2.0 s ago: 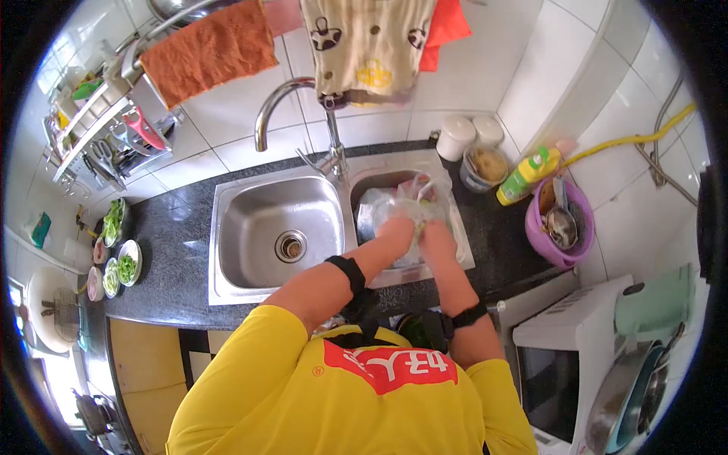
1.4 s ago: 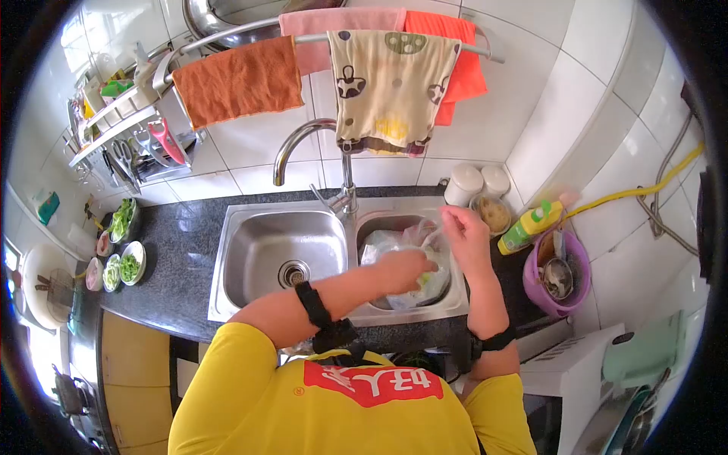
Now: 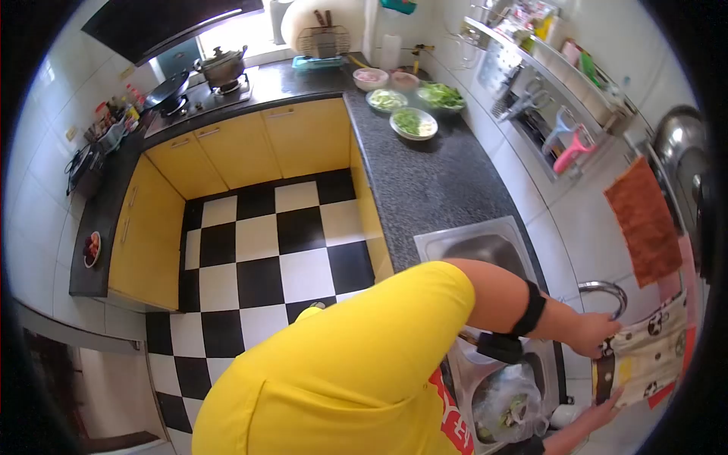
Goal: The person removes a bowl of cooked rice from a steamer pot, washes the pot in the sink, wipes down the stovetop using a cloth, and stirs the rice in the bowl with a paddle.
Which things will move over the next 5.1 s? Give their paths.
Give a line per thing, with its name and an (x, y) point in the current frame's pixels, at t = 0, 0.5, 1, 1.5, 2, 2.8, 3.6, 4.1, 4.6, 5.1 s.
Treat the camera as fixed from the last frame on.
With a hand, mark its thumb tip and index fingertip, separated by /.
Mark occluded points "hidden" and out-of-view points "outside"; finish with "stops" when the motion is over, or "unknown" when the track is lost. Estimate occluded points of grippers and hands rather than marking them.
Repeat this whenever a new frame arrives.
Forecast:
steel pot lid: (220, 58) (220, 58) (220, 58) (220, 58) (220, 58) (220, 57) (262, 31) (279, 47) (344, 107) (496, 258)
cream patterned towel: (643, 358) (644, 343) (645, 327) stops
left hand: (593, 355)/(613, 331) (285, 225)/(287, 217) (232, 200)/(232, 194) (215, 143)/(215, 141) (179, 120)/(179, 117) (174, 112)/(174, 114) (203, 62)/(207, 63) (215, 70)/(220, 72) (237, 82)/(240, 86) (289, 112)/(291, 119)
right hand: (619, 388)/(619, 393) (471, 291)/(476, 283) (347, 166)/(346, 167) (299, 92)/(299, 95) (221, 50)/(224, 50) (213, 57)/(218, 53) (261, 22)/(264, 22) (274, 42)/(278, 44) (326, 92)/(342, 101) (496, 246)/(513, 258)

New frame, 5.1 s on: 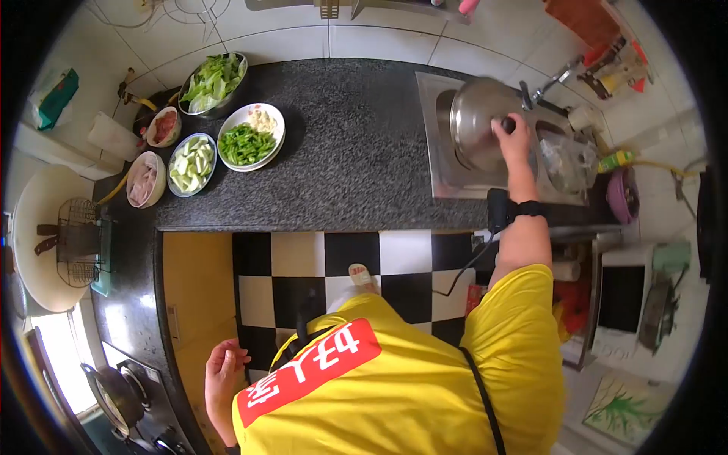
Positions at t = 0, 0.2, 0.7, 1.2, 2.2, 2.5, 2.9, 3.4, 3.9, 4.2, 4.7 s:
steel pot lid: (489, 125) (482, 136) (485, 140) hidden hidden hidden hidden hidden hidden hidden hidden
bowl of rice with white paddle: (111, 403) (111, 403) (111, 403) (111, 403) (111, 403) (115, 401) (114, 406) (112, 406) (100, 397) (79, 375) (194, 276)
left hand: (226, 348)/(233, 343) (241, 348)/(247, 343) (257, 356)/(261, 352) (210, 401)/(216, 394) (131, 442)/(133, 437) (128, 434)/(125, 434) (129, 430)/(128, 432) (128, 430)/(128, 433) (126, 432)/(120, 434) (127, 438)/(123, 438) (153, 425)/(150, 423)
right hand: (494, 123)/(510, 114) (479, 134)/(491, 123) (459, 152)/(465, 141) (444, 112)/(460, 104) (94, 397)/(93, 393) (98, 385)/(98, 381) (102, 379)/(100, 376) (98, 381)/(90, 372) (80, 384)/(74, 372) (65, 361)/(62, 349) (225, 287)/(237, 268)

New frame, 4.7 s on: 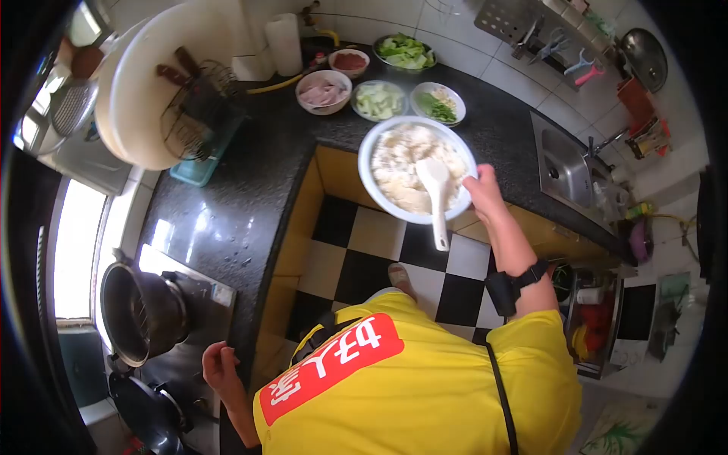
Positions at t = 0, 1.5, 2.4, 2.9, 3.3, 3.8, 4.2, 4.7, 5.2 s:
steel steamer pot: (142, 315) (142, 315) (163, 309) (472, 282) (577, 246) (596, 186) (584, 169) stops
bowl of rice with white paddle: (416, 168) (500, 127) stops
wire steaming rack: (138, 313) (138, 313) (177, 331) (485, 304) (576, 264) (597, 194) (587, 177) stops
left hand: (226, 349)/(224, 345) (128, 374)/(128, 378) (124, 369)/(127, 366) (405, 294)/(414, 288) (577, 212)/(575, 216) (594, 154)/(586, 156) (582, 148)/(580, 149) (580, 155)/(575, 155) (581, 156)/(576, 158)
right hand: (463, 179)/(469, 171) (254, 201)/(251, 195) (164, 248)/(172, 258) (566, 283)/(551, 284) (625, 273)/(617, 273) (632, 212)/(627, 210) (621, 180)/(614, 188) (592, 137)/(588, 136) (604, 149)/(603, 146)

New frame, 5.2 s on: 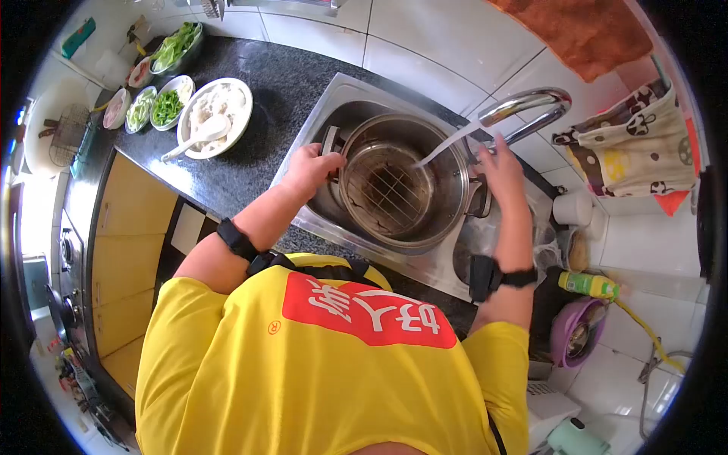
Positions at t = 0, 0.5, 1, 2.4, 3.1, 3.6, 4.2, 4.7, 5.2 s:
left hand: (343, 155)/(340, 158) (333, 165)/(330, 162) (339, 164)/(320, 174) (335, 156)/(325, 160) (332, 164)/(325, 165) (334, 179)/(327, 173) (337, 171)/(333, 172) (340, 170)/(337, 174) (337, 160)/(334, 163)
right hand: (481, 146)/(494, 140) (476, 195)/(473, 206) (478, 199)/(476, 203) (480, 200)/(477, 209) (380, 231)/(377, 213) (390, 221)/(397, 205) (394, 219)/(407, 207) (388, 208)/(399, 191) (476, 187)/(476, 193)

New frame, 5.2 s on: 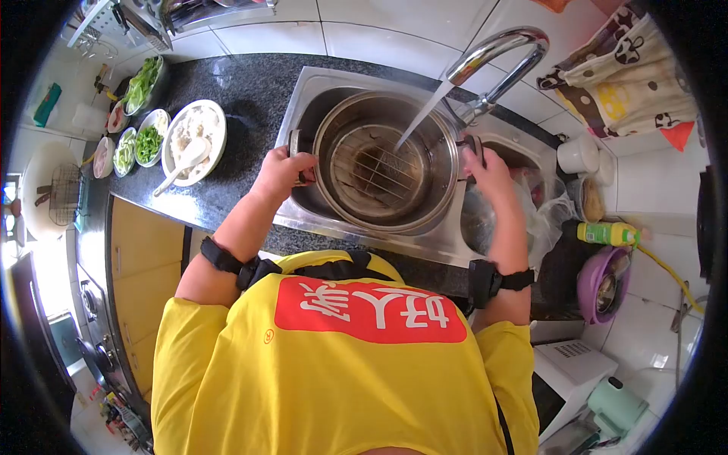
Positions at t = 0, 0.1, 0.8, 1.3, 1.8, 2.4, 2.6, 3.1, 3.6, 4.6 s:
steel steamer pot: (386, 160) (385, 161) (386, 158) (388, 163) (388, 163) (371, 168) (339, 199) (200, 309) (138, 349) hidden
wire steaming rack: (381, 174) (380, 174) (385, 169) (386, 179) (384, 179) (363, 191) (336, 219) (208, 324) (145, 355) hidden
left hand: (313, 156)/(311, 160) (311, 155)/(309, 159) (313, 147)/(309, 156) (313, 161)/(308, 155) (310, 164)/(307, 155) (292, 185)/(287, 177) (260, 219)/(251, 210) (162, 330)/(166, 323) (140, 377)/(140, 374) unknown
right hand: (466, 151)/(469, 157) (465, 149)/(469, 157) (464, 145)/(470, 153) (468, 148)/(477, 163) (450, 99)/(445, 112) (496, 133)/(477, 144) (469, 193)/(457, 185) (279, 274)/(281, 272) (136, 308)/(142, 304) unknown

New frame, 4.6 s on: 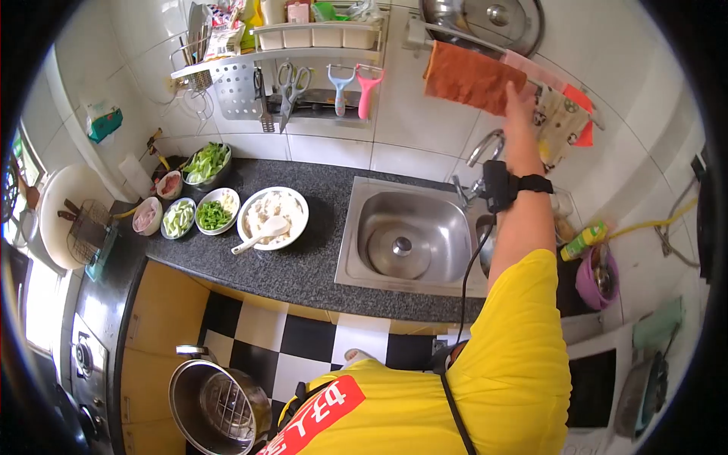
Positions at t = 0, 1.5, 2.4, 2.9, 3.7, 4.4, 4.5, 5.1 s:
steel steamer pot: hidden (131, 445) outside outside outside outside outside (109, 444)
wire steaming rack: hidden (132, 437) (124, 447) (125, 454) (128, 454) (123, 452) (122, 452) (110, 434)
orange-brown cloth: hidden (76, 333) (92, 384) (87, 391) (70, 362) (87, 398) (88, 395) (93, 351)

